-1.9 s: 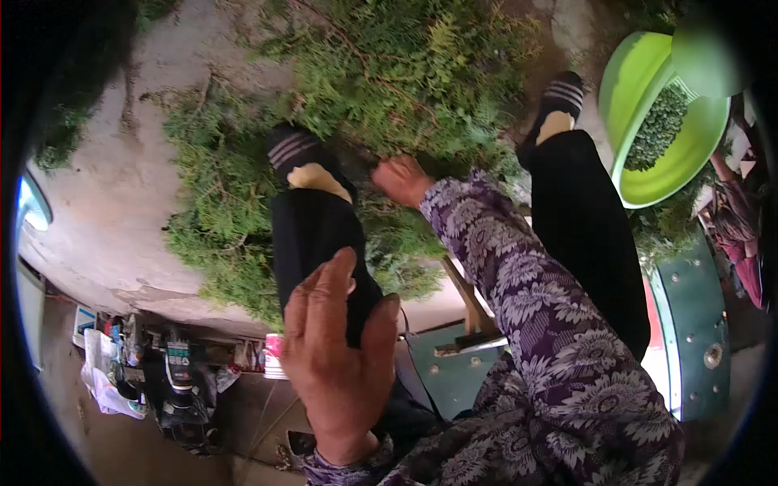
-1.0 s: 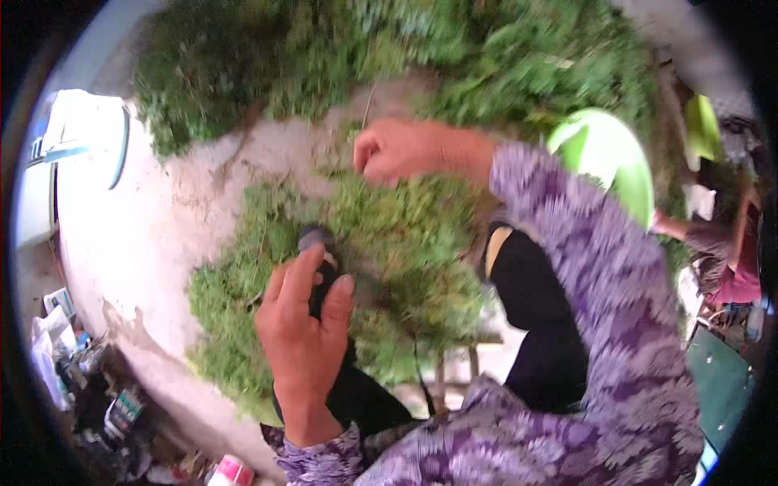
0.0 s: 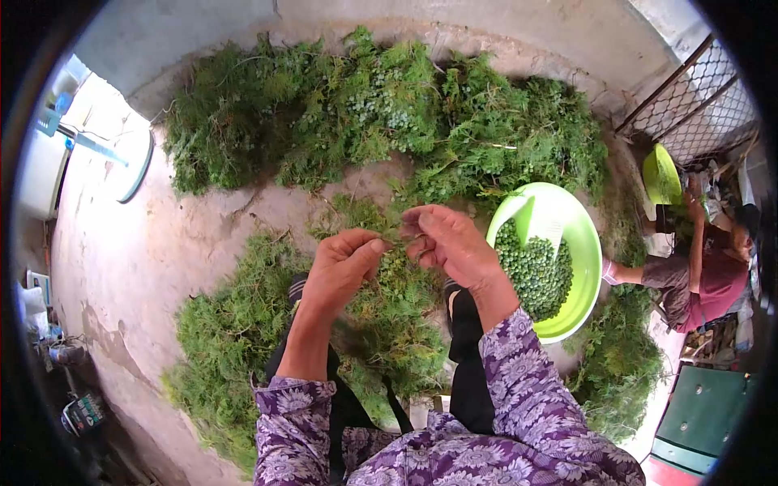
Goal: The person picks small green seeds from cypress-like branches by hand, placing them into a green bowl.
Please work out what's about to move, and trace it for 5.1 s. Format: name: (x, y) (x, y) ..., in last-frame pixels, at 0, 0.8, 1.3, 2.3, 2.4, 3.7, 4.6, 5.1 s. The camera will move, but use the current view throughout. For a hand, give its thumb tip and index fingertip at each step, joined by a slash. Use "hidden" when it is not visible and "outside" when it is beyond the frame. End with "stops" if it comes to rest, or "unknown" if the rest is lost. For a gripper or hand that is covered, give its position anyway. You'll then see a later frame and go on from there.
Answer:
small cypress twig with seeds: (391, 244) (395, 246) (352, 260) (337, 262) (333, 259) (378, 237) (356, 257) (374, 253)
left hand: (381, 242)/(387, 247) (392, 250)/(397, 259) (338, 238)/(347, 251) (299, 221)/(314, 228) (298, 222)/(314, 224) (383, 241)/(376, 230) (356, 228)/(358, 234) (364, 227)/(365, 232)
right hand: (425, 214)/(407, 219) (399, 244)/(394, 229) (461, 209)/(452, 205) (365, 285)/(357, 267) (367, 284)/(360, 270) (409, 205)/(382, 226) (399, 243)/(392, 244) (374, 265)/(377, 254)

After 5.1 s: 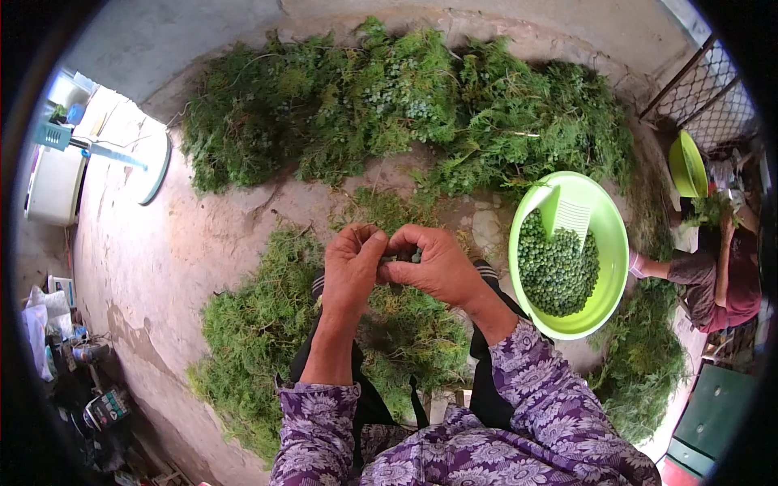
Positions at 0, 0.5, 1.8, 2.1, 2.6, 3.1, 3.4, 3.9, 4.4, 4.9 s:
small cypress twig with seeds: (387, 256) (393, 247) (385, 248) (392, 244) (389, 242) (389, 239) (387, 239) (373, 256) (377, 253) (384, 251)
left hand: (376, 229)/(378, 234) (385, 235)/(388, 248) (374, 232)/(371, 251) (383, 236)/(382, 255) (379, 232)/(383, 247) (378, 232)/(382, 247) (383, 234)/(386, 251) (363, 232)/(372, 240) (363, 227)/(368, 243) (371, 228)/(376, 244)
right hand: (387, 270)/(390, 257) (400, 249)/(402, 252) (395, 239)/(397, 245) (403, 231)/(403, 241) (397, 232)/(398, 237) (395, 235)/(396, 231) (390, 239)/(394, 233) (410, 239)/(403, 238) (384, 262)/(388, 234) (392, 251)/(394, 240)

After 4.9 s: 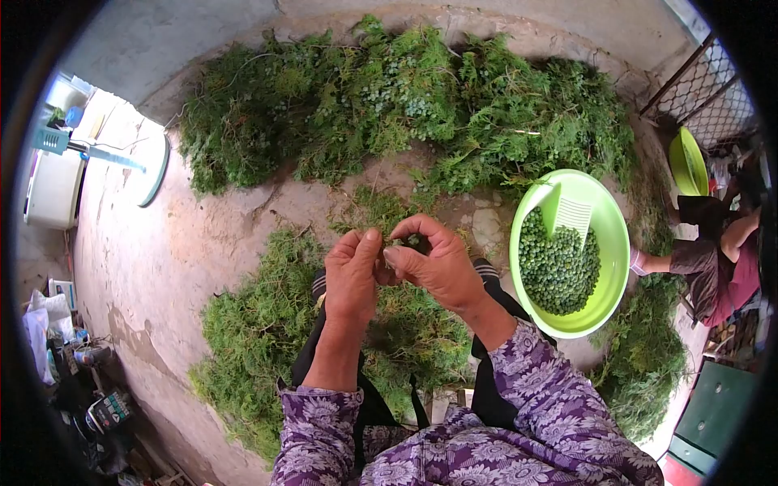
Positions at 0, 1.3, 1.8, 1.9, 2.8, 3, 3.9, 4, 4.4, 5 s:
leafy cypress sprig: hidden hidden hidden hidden hidden hidden (474, 433) (480, 431) (488, 435) (493, 443)
left hand: (371, 230)/(376, 246) (400, 312)/(395, 289) (387, 311)/(379, 288) (383, 314)/(375, 288) (398, 321)/(393, 303) (417, 336)/(414, 340) (468, 448)/(468, 441) (478, 448)/(476, 438) (483, 449)/(479, 432) (462, 472)/(465, 465)
right hand: (393, 254)/(394, 242) (593, 258)/(601, 248) (462, 274)/(465, 266) (434, 302)/(434, 292) (437, 312)/(435, 317) (443, 356)/(438, 345) (502, 461)/(505, 440) (501, 466)/(511, 435) (493, 453)/(506, 424) (541, 406)/(535, 400)

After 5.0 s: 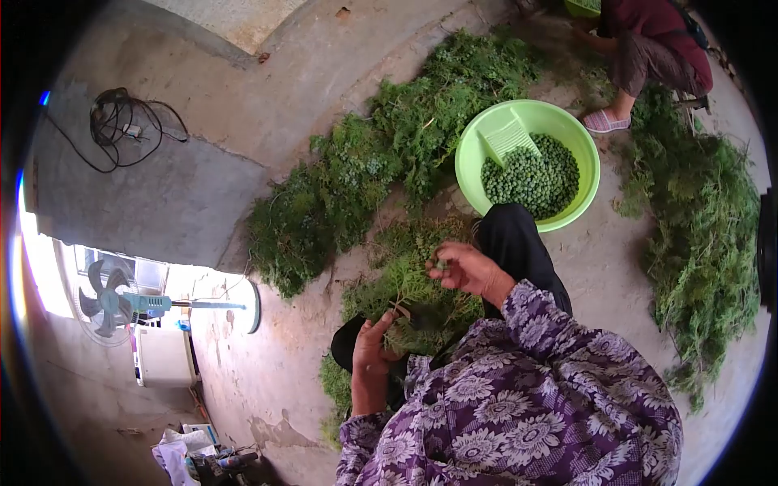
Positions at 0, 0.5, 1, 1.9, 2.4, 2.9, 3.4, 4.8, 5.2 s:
leafy cypress sprig: (401, 287) (398, 292) (400, 296) (384, 288) (381, 281) (390, 275) (405, 249) (452, 284) hidden
left hand: (388, 315)/(394, 312) (389, 318)/(399, 313) (391, 314)/(399, 311) (376, 303)/(387, 307) (372, 302)/(381, 304) (383, 294)/(389, 294) (412, 269)/(415, 272) (437, 297)/(437, 286) (492, 309)/(507, 261)
right hand: (440, 254)/(437, 253) (413, 280)/(401, 267) (418, 284)/(408, 267) (401, 307)/(395, 301) (415, 281)/(412, 284) (464, 217)/(461, 217) (426, 276)/(420, 264) (458, 204)/(462, 197) (460, 209)/(464, 199)

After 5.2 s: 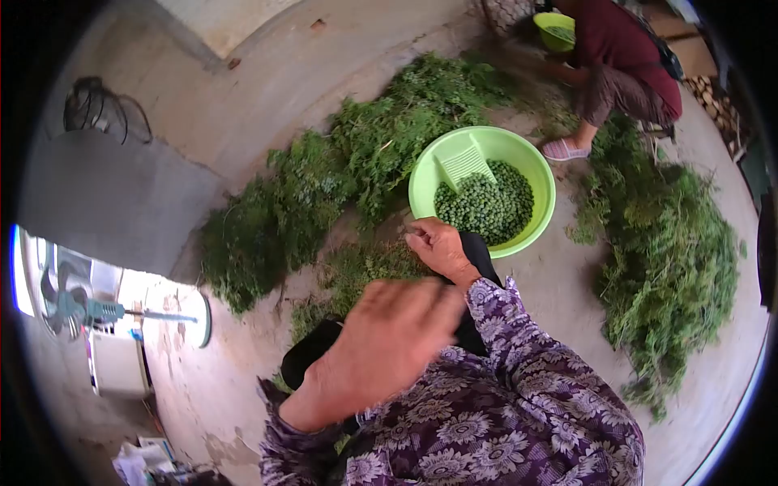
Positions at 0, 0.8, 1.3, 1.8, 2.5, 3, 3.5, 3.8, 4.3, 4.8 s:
left hand: (440, 345)/(455, 300) (317, 354)/(303, 312) (282, 286)/(274, 272) (287, 268)/(279, 260) (282, 265)/(275, 261) (278, 266)/(272, 263) (275, 270)/(270, 268) (276, 277)/(270, 272) (256, 274)/(255, 276) (254, 275)/(252, 276)
right hand: (411, 238)/(415, 228) (407, 239)/(411, 234) (374, 279)/(385, 281) (403, 316)/(403, 299) (415, 328)/(414, 325) (433, 378)/(439, 377) (386, 342)/(386, 338) (393, 350)/(397, 349) (369, 327)/(370, 328) (335, 281)/(341, 277)

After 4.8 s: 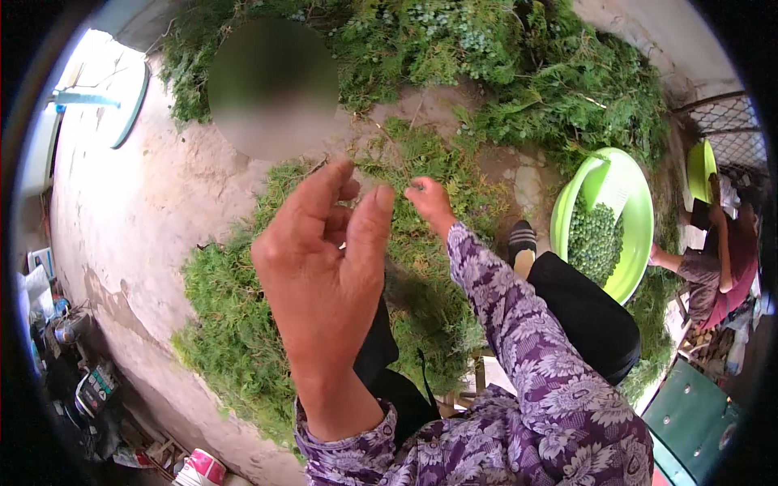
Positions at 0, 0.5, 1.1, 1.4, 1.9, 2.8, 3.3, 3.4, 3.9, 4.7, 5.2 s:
large cypress branch: (419, 164) (419, 164) (442, 181) (497, 145) (486, 152) (503, 206) (515, 210) (511, 211) (509, 210) (518, 209) (508, 211)
left hand: (381, 194)/(351, 175) (420, 202)/(393, 167) (417, 197)/(385, 169) (541, 224)/(510, 200) (450, 160)/(476, 149) (567, 214)/(563, 212) (599, 234)/(595, 214) (591, 235)/(587, 222) (593, 228)/(566, 211) (591, 225)/(578, 228) (582, 222)/(570, 226)
right hand: (406, 190)/(411, 184) (392, 174)/(400, 151) (440, 167)/(450, 169) (536, 155)/(539, 159) (533, 295)/(545, 261) (625, 236)/(628, 211) (599, 230)/(608, 209) (602, 230)/(609, 214) (666, 209)/(664, 197) (627, 213)/(636, 193) (682, 201)/(673, 181)

